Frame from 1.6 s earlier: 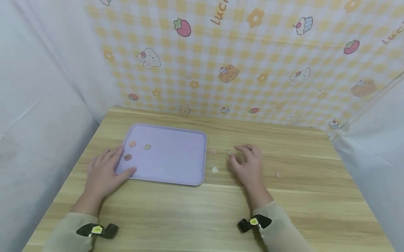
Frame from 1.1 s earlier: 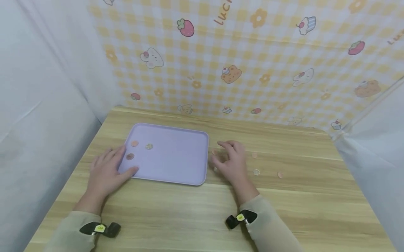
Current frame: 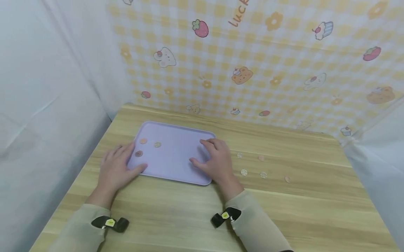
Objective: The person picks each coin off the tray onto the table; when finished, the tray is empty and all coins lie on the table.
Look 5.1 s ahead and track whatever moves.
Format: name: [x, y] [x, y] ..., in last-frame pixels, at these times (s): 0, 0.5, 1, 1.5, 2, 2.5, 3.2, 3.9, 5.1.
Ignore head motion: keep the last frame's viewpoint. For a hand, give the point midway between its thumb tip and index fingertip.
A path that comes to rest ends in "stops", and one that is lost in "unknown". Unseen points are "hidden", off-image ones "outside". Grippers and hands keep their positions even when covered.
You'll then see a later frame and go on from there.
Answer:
right hand: [193, 151] [181, 150] [170, 150] [151, 151] [149, 147] [156, 146] [156, 149] stops

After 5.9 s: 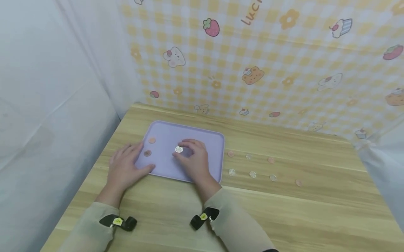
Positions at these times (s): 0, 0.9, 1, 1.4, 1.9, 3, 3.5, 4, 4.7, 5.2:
silver coin: [179, 149] [202, 156] [205, 156] [224, 156] [248, 156] [299, 162] [295, 165] hidden hidden hidden
right hand: [173, 150] [196, 157] [199, 157] [219, 156] [244, 157] [295, 161] [293, 163] stops

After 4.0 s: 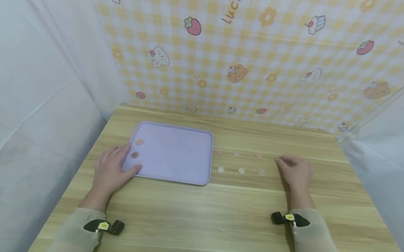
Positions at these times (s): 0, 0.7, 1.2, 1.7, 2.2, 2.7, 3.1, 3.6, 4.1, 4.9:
right hand: [279, 159] [279, 157] [278, 157] [281, 154] [264, 152] [242, 148] [223, 146] [193, 146] [176, 145] [140, 153]

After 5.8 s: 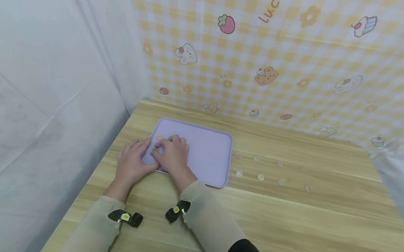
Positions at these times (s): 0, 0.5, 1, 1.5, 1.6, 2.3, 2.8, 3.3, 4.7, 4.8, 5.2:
dark copper coin: [155, 150] [156, 149] [156, 149] [159, 146] [159, 146] [159, 148] [165, 150] [175, 153] [221, 161] [225, 162] [244, 164]
right hand: [150, 149] [148, 152] [148, 150] [152, 144] [151, 145] [151, 148] [157, 150] [168, 154] [215, 161] [219, 162] [238, 163]

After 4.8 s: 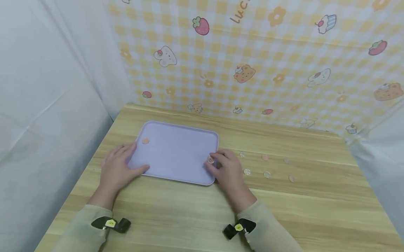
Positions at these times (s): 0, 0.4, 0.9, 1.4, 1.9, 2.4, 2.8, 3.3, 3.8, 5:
dark copper coin: [211, 160] [231, 160] [256, 164] [282, 169] [299, 173] [317, 178] hidden hidden hidden hidden
right hand: [205, 160] [224, 160] [250, 165] [276, 168] [295, 172] [312, 178] [315, 180] [313, 179] [313, 179] [291, 165]

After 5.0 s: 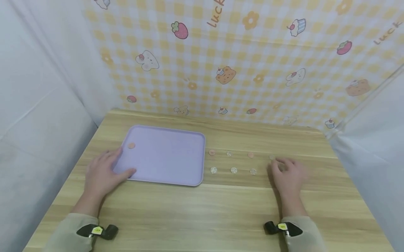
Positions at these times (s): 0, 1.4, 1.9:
right hand: [274, 161] [190, 146] [182, 145]

